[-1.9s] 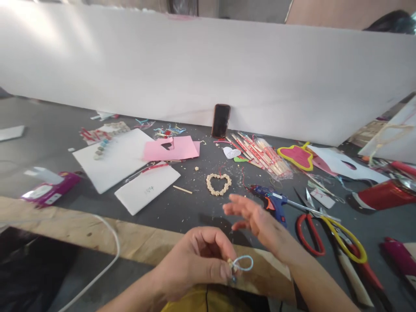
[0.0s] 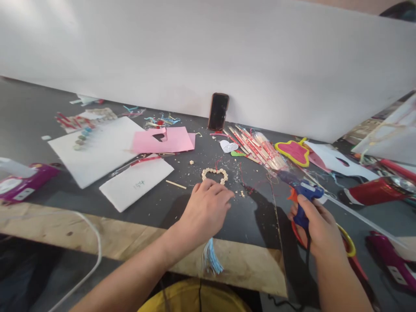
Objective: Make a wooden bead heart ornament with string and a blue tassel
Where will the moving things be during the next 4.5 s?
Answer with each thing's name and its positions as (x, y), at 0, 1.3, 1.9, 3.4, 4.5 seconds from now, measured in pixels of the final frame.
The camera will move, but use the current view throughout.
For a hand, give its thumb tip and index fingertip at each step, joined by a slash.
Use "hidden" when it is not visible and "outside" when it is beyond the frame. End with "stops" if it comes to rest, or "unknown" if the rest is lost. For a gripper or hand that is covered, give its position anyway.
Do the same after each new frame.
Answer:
blue hot glue gun: (302, 195) (282, 215) (280, 218) (308, 225) (264, 226)
left hand: (227, 202)/(233, 198) (240, 198)/(239, 200) (225, 198)/(226, 196) (252, 176)/(253, 178) (223, 200)/(221, 199)
right hand: (296, 196)/(297, 201) (274, 222)/(265, 219) (279, 225)/(264, 225) (306, 230)/(288, 234) (266, 238)/(253, 246)

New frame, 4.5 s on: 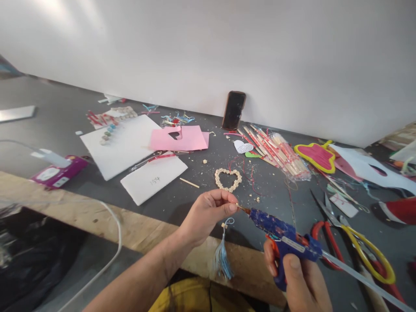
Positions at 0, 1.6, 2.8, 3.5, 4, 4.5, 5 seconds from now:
blue hot glue gun: (285, 238) (283, 211) stops
small wooden bead: (237, 205) (217, 219) (227, 234) hidden hidden hidden hidden
left hand: (239, 205)/(236, 203) (212, 218)/(214, 221) (222, 232)/(226, 235) (224, 237)/(232, 245) (227, 238)/(231, 241) (225, 242)/(230, 239) (226, 244)/(236, 243)
right hand: (287, 251)/(269, 257) (293, 219)/(299, 233) (236, 236)/(232, 240) (240, 241)/(235, 244) (243, 242)/(236, 244) (242, 244)/(234, 244) (243, 246)/(235, 242)

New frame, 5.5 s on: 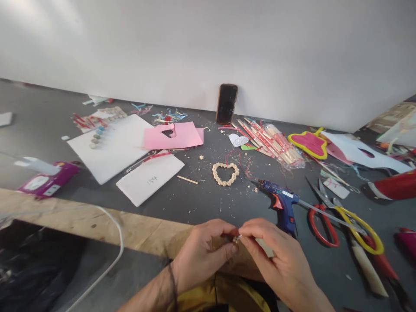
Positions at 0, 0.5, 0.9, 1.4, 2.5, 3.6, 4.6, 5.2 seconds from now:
light blue tassel with loop and beads: (234, 247) (231, 252) (235, 239) (234, 236) (236, 233) stops
blue hot glue gun: (281, 198) (281, 198) (281, 198) (281, 198) (281, 198) (281, 198) (324, 201) (309, 210)
left hand: (235, 245)/(240, 238) (234, 238)/(239, 240) (240, 228)/(238, 234) (232, 216)/(231, 219) (222, 204)/(234, 201) (228, 201)/(231, 207) (249, 154)/(247, 150) (249, 177)/(246, 178)
right hand: (246, 237)/(240, 237) (242, 236)/(233, 234) (249, 224)/(246, 205) (236, 240)/(235, 216) (283, 230)/(277, 221) (299, 215)/(303, 210) (310, 213)/(308, 205) (307, 217)/(290, 215)

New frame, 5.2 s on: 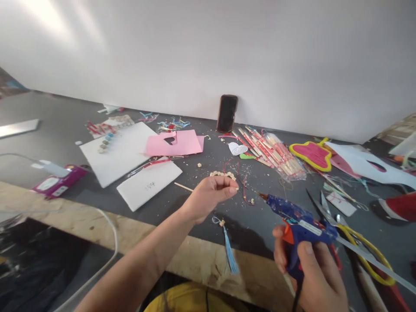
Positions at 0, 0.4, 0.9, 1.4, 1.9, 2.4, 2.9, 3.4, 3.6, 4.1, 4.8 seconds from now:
light blue tassel with loop and beads: (228, 246) (228, 246) (228, 246) (228, 246) (228, 246) (228, 246) (225, 238) (219, 236) (221, 236) (225, 236) (227, 236)
blue hot glue gun: (301, 227) (279, 232) (280, 233) (279, 233) (285, 227) (276, 208) stops
small wooden bead: (237, 188) (230, 200) (231, 202) (230, 203) (223, 200) (203, 211) (198, 215) (213, 230) (217, 231) (221, 232) (221, 232)
left hand: (240, 188)/(238, 189) (231, 200)/(230, 200) (233, 202)/(231, 203) (232, 203)/(230, 202) (225, 200)/(222, 200) (204, 211)/(203, 212) (199, 215)/(197, 216) (213, 227)/(212, 231) (220, 230)/(218, 232) stops
right hand: (299, 235)/(282, 231) (278, 246)/(265, 245) (278, 248)/(267, 253) (276, 250)/(264, 248) (284, 237)/(272, 235) (277, 218)/(283, 225) (224, 226)/(223, 219) (227, 227)/(228, 223) (229, 232)/(229, 227) (236, 236)/(228, 227) (235, 236)/(238, 226)

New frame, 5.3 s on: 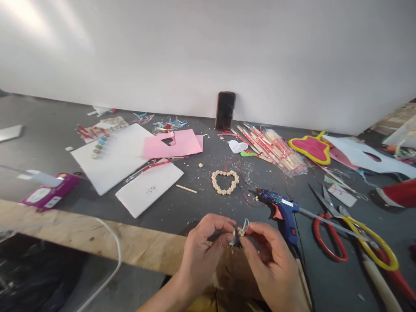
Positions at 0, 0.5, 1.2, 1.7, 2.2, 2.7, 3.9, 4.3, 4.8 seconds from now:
left hand: (230, 232)/(234, 234) (231, 233)/(236, 236) (230, 234)/(240, 238) (231, 235)/(240, 237) (232, 233)/(239, 235) (232, 234)/(238, 233) (234, 235)/(237, 239) (232, 234)/(238, 236) (238, 241)/(238, 236)
right hand: (246, 240)/(248, 228) (245, 239)/(246, 228) (244, 242)/(246, 228) (245, 244)/(246, 229) (244, 242)/(246, 228) (244, 241)/(246, 229) (244, 242)/(248, 229) (245, 240)/(248, 228) (239, 246)/(242, 232)

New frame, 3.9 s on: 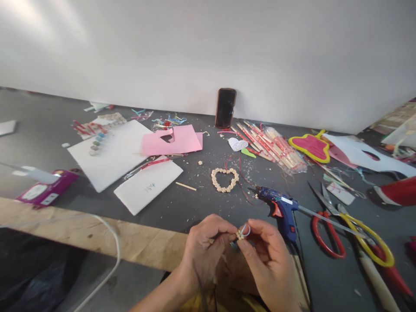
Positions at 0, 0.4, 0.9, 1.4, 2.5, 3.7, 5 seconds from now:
light blue tassel with loop and beads: (237, 239) (237, 239) (236, 236) (234, 237) (233, 246) (223, 248) (223, 248)
blue hot glue gun: (281, 205) (281, 205) (281, 205) (281, 205) (281, 205) (281, 205) (328, 211)
left hand: (234, 232)/(237, 236) (232, 231)/(238, 233) (239, 238)/(239, 233) (234, 235)/(236, 233) (229, 232)/(235, 224) (225, 205)/(230, 204) (249, 193)/(252, 195)
right hand: (244, 239)/(248, 226) (245, 238)/(248, 225) (240, 243)/(242, 230) (238, 241)/(233, 230) (233, 238)/(228, 239) (296, 208)/(289, 196) (319, 210)/(308, 207)

